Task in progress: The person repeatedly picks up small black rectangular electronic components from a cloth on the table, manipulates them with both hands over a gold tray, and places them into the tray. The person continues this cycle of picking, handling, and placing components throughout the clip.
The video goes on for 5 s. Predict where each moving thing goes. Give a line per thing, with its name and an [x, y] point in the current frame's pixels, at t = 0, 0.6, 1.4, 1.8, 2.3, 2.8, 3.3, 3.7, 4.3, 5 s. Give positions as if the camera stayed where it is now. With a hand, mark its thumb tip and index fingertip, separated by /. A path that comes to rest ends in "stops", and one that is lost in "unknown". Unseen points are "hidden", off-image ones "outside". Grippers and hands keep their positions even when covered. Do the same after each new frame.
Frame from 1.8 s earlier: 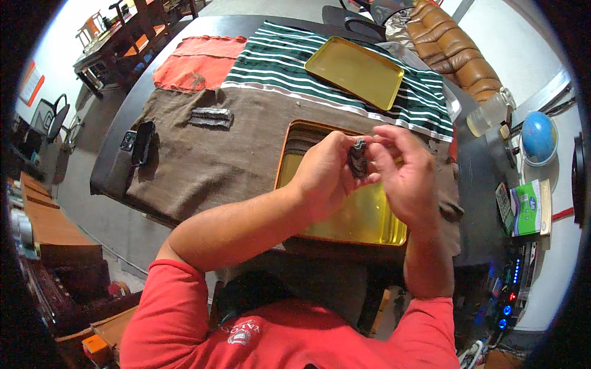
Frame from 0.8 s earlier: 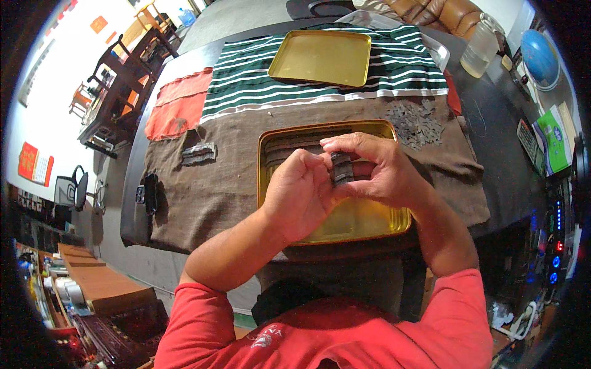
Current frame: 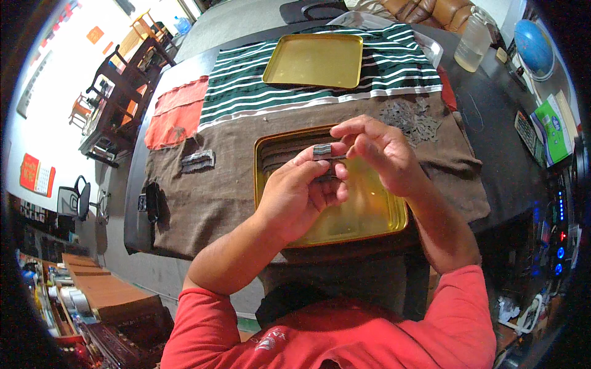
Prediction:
stack of small black rectangular components: [323, 159] [343, 170] [370, 156] [362, 148] [362, 147] [358, 148] [358, 149] [359, 149] [359, 149] [357, 143]
left hand: [322, 161]/[339, 143] [342, 185]/[330, 130] [261, 109]/[251, 83] [278, 109]/[274, 88] [289, 112]/[289, 96] [290, 113]/[292, 99] [293, 115]/[295, 102] [293, 116]/[296, 103] stops
right hand: [346, 148]/[337, 131] [339, 184]/[331, 165] [363, 163]/[360, 154] [360, 150]/[358, 141] [361, 147]/[359, 139] [362, 158]/[357, 136] [362, 162]/[355, 138] [365, 159]/[355, 138] [367, 158]/[353, 138] [361, 154]/[353, 131]

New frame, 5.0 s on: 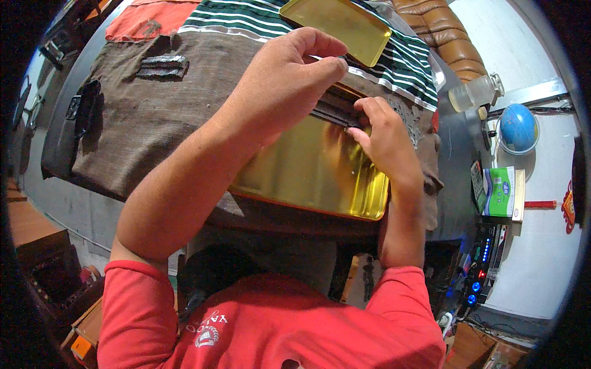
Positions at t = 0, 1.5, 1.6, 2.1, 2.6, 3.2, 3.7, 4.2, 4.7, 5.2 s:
left hand: [340, 65]/[341, 55] [347, 65]/[347, 57] [346, 66]/[346, 58] [345, 67]/[346, 58] [345, 66]/[344, 59] [312, 21]/[314, 16] [251, 10]/[253, 14] [245, 16]/[249, 19] stops
right hand: [353, 130]/[358, 106] [366, 128]/[361, 117] [364, 128]/[357, 117] [359, 125]/[347, 111] [367, 139]/[360, 129] [365, 132]/[362, 128] [345, 128]/[335, 118] [300, 101]/[294, 96] [295, 91]/[287, 91] [341, 108]/[335, 111]

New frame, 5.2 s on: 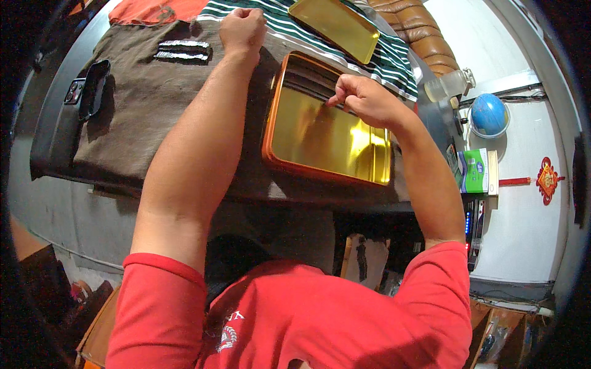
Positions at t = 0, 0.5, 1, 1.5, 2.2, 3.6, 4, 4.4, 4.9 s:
left hand: [256, 11]/[258, 15] [258, 12]/[259, 16] [254, 12]/[257, 16] [255, 12]/[257, 15] [253, 12]/[256, 16] [250, 9]/[254, 14] [253, 8]/[257, 13] [251, 10]/[257, 16] [240, 9]/[241, 10]
right hand: [347, 98]/[342, 101] [370, 108]/[364, 109] [357, 93]/[351, 92] [361, 92]/[356, 94] [362, 98]/[355, 97] [356, 91]/[354, 93] [328, 80]/[325, 83] [299, 68]/[293, 66] [432, 222]/[433, 220]

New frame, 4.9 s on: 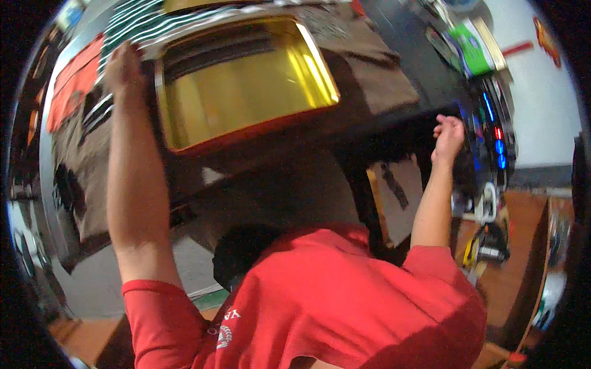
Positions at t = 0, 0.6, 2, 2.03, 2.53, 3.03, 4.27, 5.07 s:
stack of small black rectangular components: hidden [396, 207] [397, 206] [397, 206] [397, 208] [398, 209] hidden [242, 24]
left hand: [127, 43]/[131, 42] [95, 62]/[95, 62] [90, 67]/[90, 65] [90, 67]/[90, 65] [88, 70]/[88, 67] [91, 68]/[91, 64] [112, 43]/[117, 41] [228, 33]/[245, 10]
right hand: [444, 119]/[445, 117] [391, 217]/[396, 218] [396, 206]/[400, 203] [396, 206]/[400, 203] [397, 208]/[402, 202] [398, 212]/[403, 206] [399, 218]/[397, 217] [237, 21]/[235, 12]

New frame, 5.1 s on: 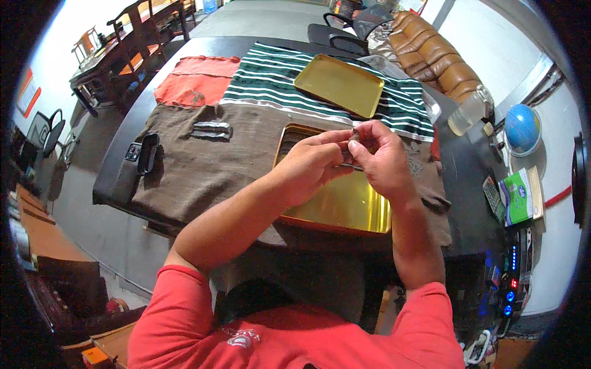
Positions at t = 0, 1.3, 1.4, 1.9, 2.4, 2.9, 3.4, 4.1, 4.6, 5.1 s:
stack of small black rectangular components: [352, 146] [345, 157] [340, 156] [347, 163] [352, 161] [355, 163] [349, 165] [349, 163] [356, 169] [353, 172]
left hand: [343, 154]/[358, 137] [340, 158]/[354, 151] [338, 154]/[351, 148] [339, 164]/[353, 158] [351, 169]/[351, 143] [350, 172]/[345, 179] [345, 172]/[339, 183] [344, 168]/[347, 181] [354, 180]/[348, 197] [353, 181]/[349, 196]
right hand: [350, 144]/[352, 135] [340, 186]/[350, 135] [342, 183]/[349, 135] [351, 168]/[347, 146] [345, 174]/[349, 156] [351, 170]/[349, 165] [358, 160]/[350, 165] [353, 166]/[347, 152] [350, 173]/[345, 167] [360, 156]/[351, 169]

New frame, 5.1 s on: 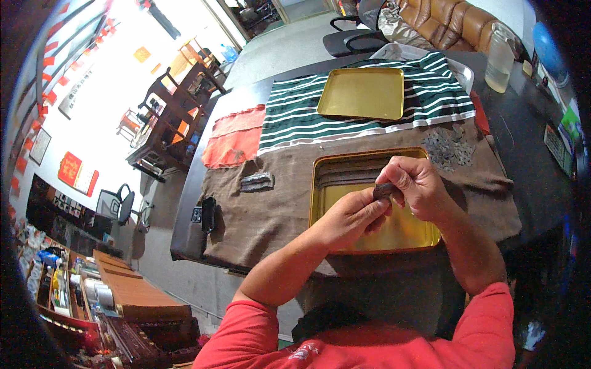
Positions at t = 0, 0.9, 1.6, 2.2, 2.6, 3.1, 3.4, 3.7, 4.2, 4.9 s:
stack of small black rectangular components: [383, 191] [377, 188] [365, 175] [369, 186] [374, 190] [368, 178] [378, 182] [377, 191] [414, 167] [418, 165]
left hand: [385, 201]/[388, 216] [378, 198]/[387, 208] [369, 187]/[381, 197] [372, 195]/[387, 195] [364, 192]/[379, 185] [369, 185]/[379, 172] [374, 195]/[372, 156] [380, 201]/[378, 157] [352, 158]/[326, 121] [355, 152]/[344, 128]
right hand: [384, 173]/[382, 187] [385, 172]/[385, 192] [371, 209]/[371, 157] [367, 213]/[360, 172] [368, 212]/[364, 171] [374, 199]/[373, 163] [375, 194]/[370, 179] [380, 201]/[376, 191] [413, 168]/[411, 160] [416, 165]/[415, 159]

